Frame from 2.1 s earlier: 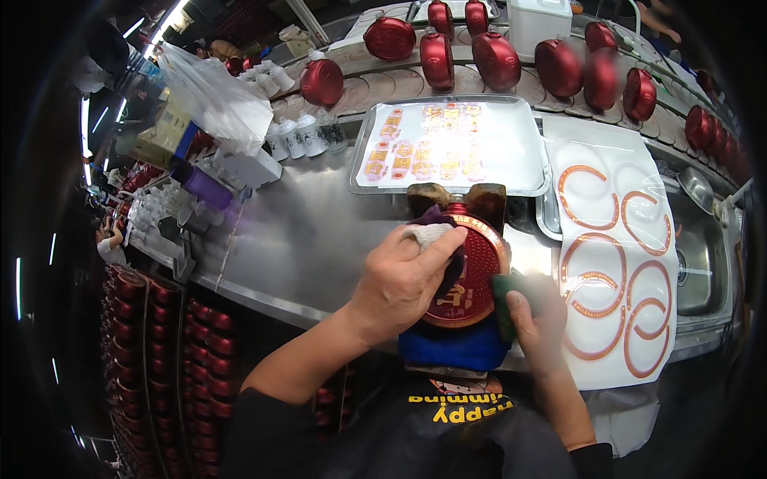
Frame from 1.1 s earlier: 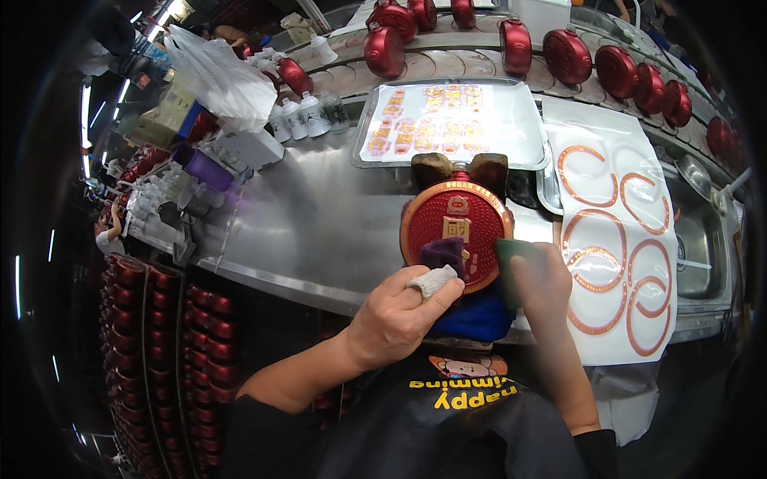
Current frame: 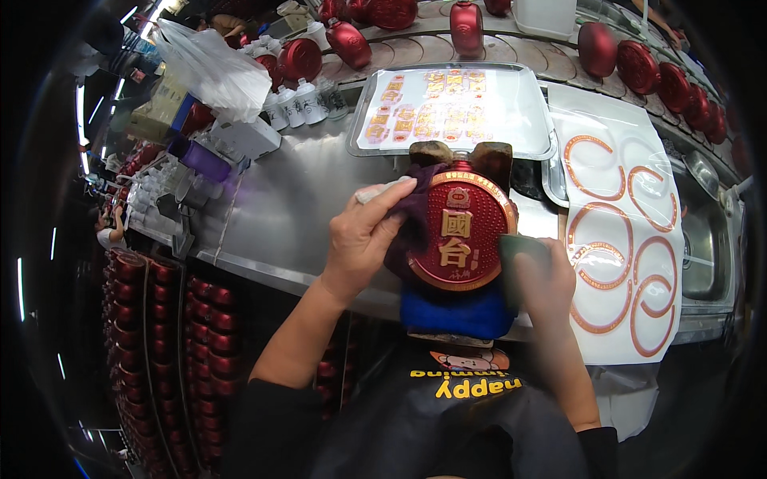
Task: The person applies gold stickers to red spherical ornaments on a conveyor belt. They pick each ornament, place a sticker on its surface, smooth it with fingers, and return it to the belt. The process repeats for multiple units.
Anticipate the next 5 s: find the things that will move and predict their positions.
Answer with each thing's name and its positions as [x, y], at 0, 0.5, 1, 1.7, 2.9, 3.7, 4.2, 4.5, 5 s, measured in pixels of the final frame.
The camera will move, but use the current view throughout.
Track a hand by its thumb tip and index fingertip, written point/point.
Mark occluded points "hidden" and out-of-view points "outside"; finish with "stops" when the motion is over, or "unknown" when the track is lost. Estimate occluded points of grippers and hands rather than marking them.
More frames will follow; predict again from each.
round red bottle with gold rim: [459, 230] [459, 230] [459, 230] [459, 230] [347, 294] [235, 405] [234, 400] hidden hidden
round red bottle: hidden hidden hidden hidden hidden hidden [670, 85] [571, 132] [479, 245]
purple cloth: [411, 216] [492, 260] [463, 191] [442, 259] hidden [371, 244] stops
green scraper: [518, 261] [556, 255] [556, 269] [544, 266] hidden hidden hidden [653, 92] hidden
left hand: [404, 217]/[413, 184] [473, 304]/[503, 289] [449, 186]/[463, 166] [415, 294]/[432, 277] [312, 289]/[307, 275] [219, 403]/[219, 409] [216, 396]/[215, 401] [206, 326]/[196, 314] [491, 313]/[466, 231]
right hand: [516, 254]/[527, 247] [558, 260]/[556, 256] [561, 259]/[564, 255] [532, 268]/[542, 261] unknown

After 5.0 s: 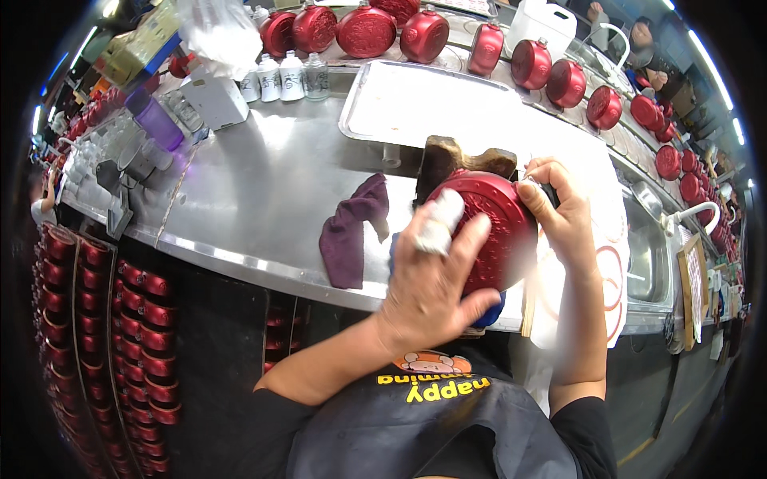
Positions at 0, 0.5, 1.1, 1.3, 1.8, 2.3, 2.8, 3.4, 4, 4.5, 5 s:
round red bottle: [482, 234] [458, 210] [459, 224] [461, 225] [459, 225] [459, 225] [459, 225] [459, 225] [459, 226] [459, 221] [462, 220]
gold character sticker: hidden hidden hidden hidden hidden [499, 108] [499, 97] [539, 125] [575, 168] [477, 230] [466, 230]
left hand: [486, 298]/[482, 217] [455, 239]/[423, 171] [444, 227]/[415, 190] [445, 233]/[415, 190] [424, 127]/[427, 113] [473, 116]/[474, 101] [492, 94]/[492, 79] [518, 100]/[519, 81] [435, 209]/[418, 183] [450, 223]/[408, 172] [461, 255]/[415, 178]
right hand: [516, 186]/[528, 182] [481, 228]/[490, 180] [495, 119]/[471, 107] [515, 123]/[497, 121] [515, 113]/[522, 119] [519, 106]/[519, 103] [520, 91]/[522, 89] [561, 113]/[561, 117] [570, 154]/[576, 153] [487, 204]/[499, 193] [474, 200]/[483, 190]

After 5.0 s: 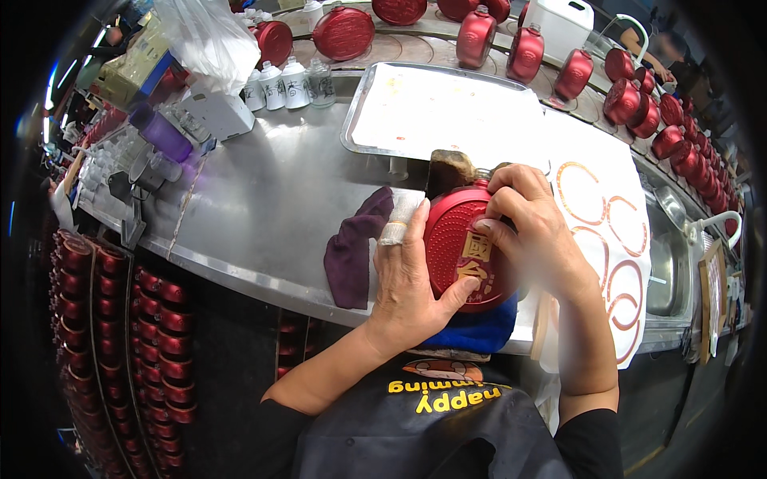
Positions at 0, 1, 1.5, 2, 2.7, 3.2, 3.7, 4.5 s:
left hand: [471, 281]/[421, 201] [477, 220]/[454, 185] [477, 217]/[453, 185] [466, 274]/[433, 192] [452, 253]/[434, 194] [454, 253]/[435, 194] [455, 255]/[436, 193] [458, 262]/[432, 195]
right hand: [486, 223]/[496, 213] [506, 238]/[516, 208] [505, 242]/[517, 205] [482, 282]/[527, 216] [478, 280]/[531, 213] stops

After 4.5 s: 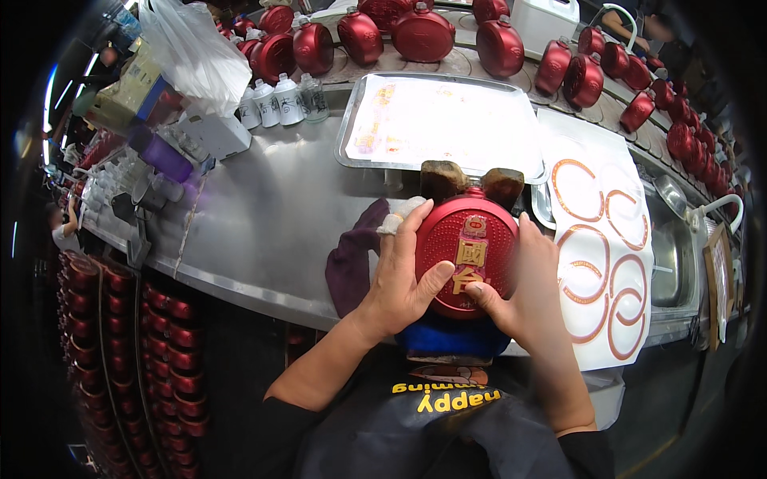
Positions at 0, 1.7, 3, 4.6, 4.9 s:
round red bottle: [467, 255] [445, 258] [443, 274] [468, 258] [468, 258]
green scraper: hidden [466, 307] [519, 283] hidden hidden
gold ring sticker: [578, 190] [578, 190] [601, 207] [520, 252] [493, 252]
left hand: [453, 269]/[425, 205] [430, 324]/[385, 260] [418, 327]/[382, 268] [511, 259]/[510, 255] [469, 258]/[464, 252]
right hand: [474, 287]/[526, 219] [519, 299]/[516, 285] [573, 209]/[574, 204] [529, 272]/[522, 247] [516, 255]/[523, 252]

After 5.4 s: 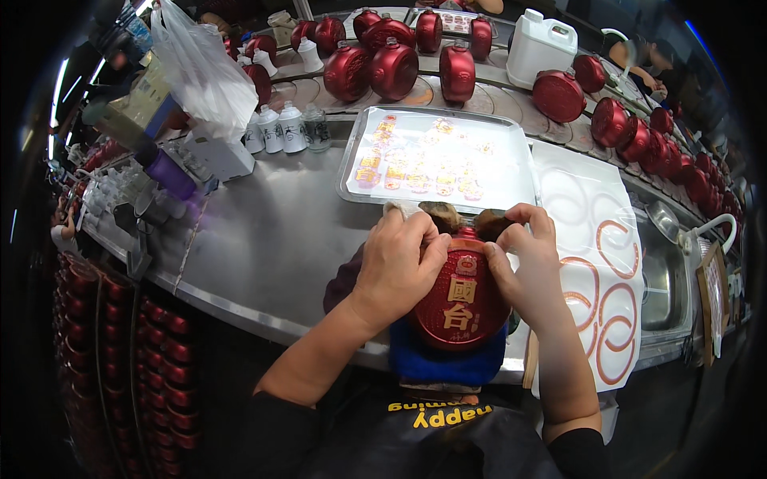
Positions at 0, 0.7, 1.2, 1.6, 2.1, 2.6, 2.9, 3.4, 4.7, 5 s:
gold ring sticker: [465, 244] [460, 240] [458, 241] [458, 241] [459, 240] [452, 242] [442, 243] [427, 250] [407, 262] [406, 264]
right hand: [490, 249]/[503, 249] [488, 279]/[481, 245] [487, 282]/[482, 245] [489, 278]/[485, 245] [489, 279]/[485, 244] [486, 281]/[482, 245] [480, 282]/[470, 244] [478, 279]/[469, 244] [467, 285]/[445, 249] [466, 285]/[441, 252]

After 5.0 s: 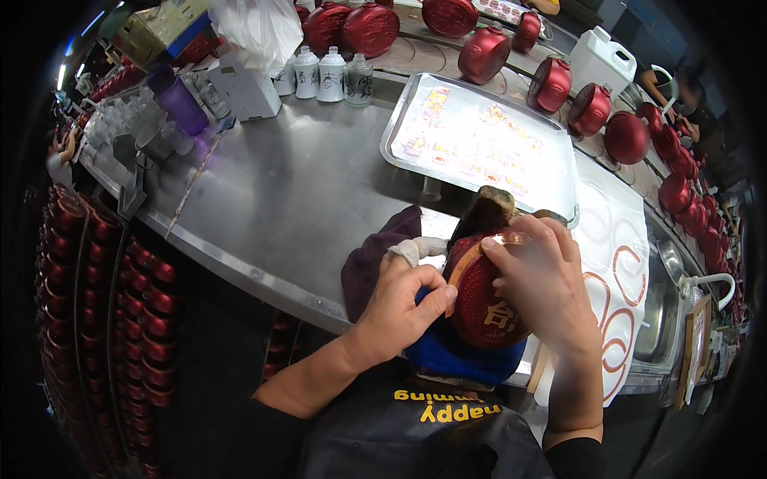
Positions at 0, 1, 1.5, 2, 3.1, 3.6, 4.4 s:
gold ring sticker: [475, 253] [472, 257] [470, 258] [475, 254] [489, 242] [493, 239] [501, 237]
left hand: [453, 295]/[442, 304] [455, 307]/[446, 312] [452, 289]/[439, 261] [462, 292]/[446, 249] [472, 255]/[467, 233] [466, 295]/[454, 240] [459, 311]/[447, 236]
right hand: [503, 281]/[491, 243] [506, 284]/[486, 251] [491, 288]/[477, 257] [504, 290]/[486, 250] [512, 289]/[515, 241] [520, 298]/[526, 253] [530, 293]/[551, 247]

